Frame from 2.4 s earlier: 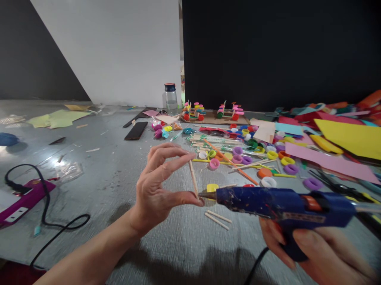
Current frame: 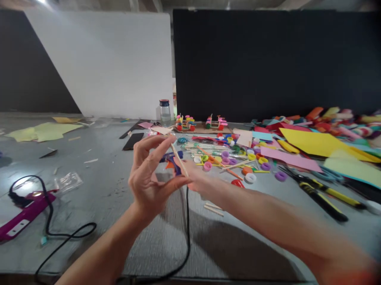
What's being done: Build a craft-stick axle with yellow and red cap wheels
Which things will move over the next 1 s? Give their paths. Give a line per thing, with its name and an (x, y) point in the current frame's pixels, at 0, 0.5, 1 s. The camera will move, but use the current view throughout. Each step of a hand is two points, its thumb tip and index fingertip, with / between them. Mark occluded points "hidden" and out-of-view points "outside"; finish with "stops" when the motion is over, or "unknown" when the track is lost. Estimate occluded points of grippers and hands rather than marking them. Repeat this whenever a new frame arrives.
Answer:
short wooden stick: (180, 161) (198, 172) (218, 188)
left hand: (194, 183)/(176, 139) (211, 191)/(202, 153) (223, 201)/(223, 171)

